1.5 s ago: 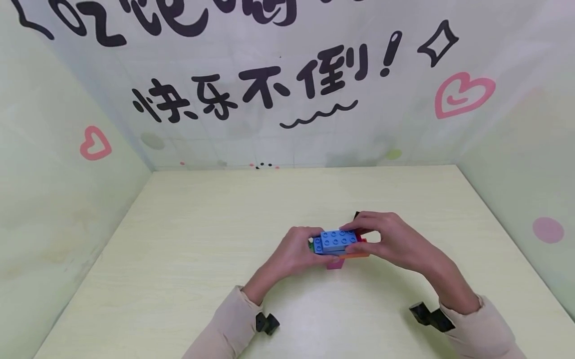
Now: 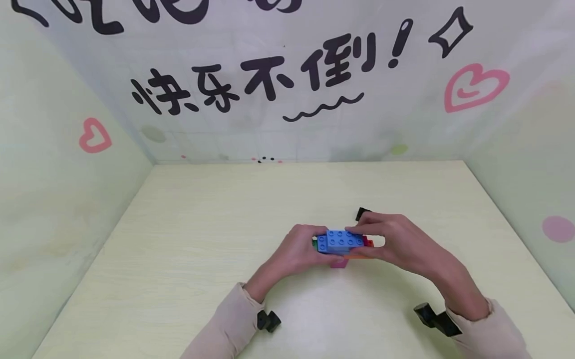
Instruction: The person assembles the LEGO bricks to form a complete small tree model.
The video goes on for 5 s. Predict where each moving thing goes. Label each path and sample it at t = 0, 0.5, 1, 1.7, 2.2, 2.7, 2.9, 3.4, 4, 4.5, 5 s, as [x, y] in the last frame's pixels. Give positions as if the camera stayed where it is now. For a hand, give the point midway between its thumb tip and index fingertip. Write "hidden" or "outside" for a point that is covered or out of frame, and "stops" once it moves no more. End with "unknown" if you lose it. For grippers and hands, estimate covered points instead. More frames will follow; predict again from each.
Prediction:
small black LEGO brick: [362, 213] [362, 213] [362, 213] [362, 213] [362, 213] [364, 214] [358, 213] [345, 237] stops
left hand: [338, 255] [339, 243] [337, 245] [334, 250] [334, 257] stops
right hand: [353, 248] [356, 248] [359, 245] [371, 226] [369, 218] [370, 216] [366, 217] [354, 239] [353, 244] [350, 245] [349, 241]

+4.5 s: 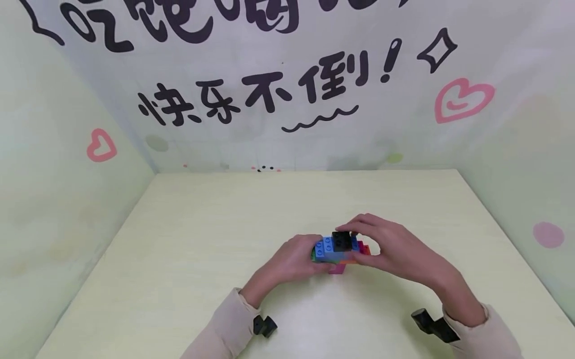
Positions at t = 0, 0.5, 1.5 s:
multicolored LEGO tree model: [338, 260] [338, 260] [329, 237]
light blue 2x4 LEGO brick: [336, 249] [335, 250] [328, 219]
small black LEGO brick: [341, 240] [341, 240] [329, 211]
left hand: [332, 262] [332, 263] [312, 233]
right hand: [345, 248] [344, 244] [359, 237]

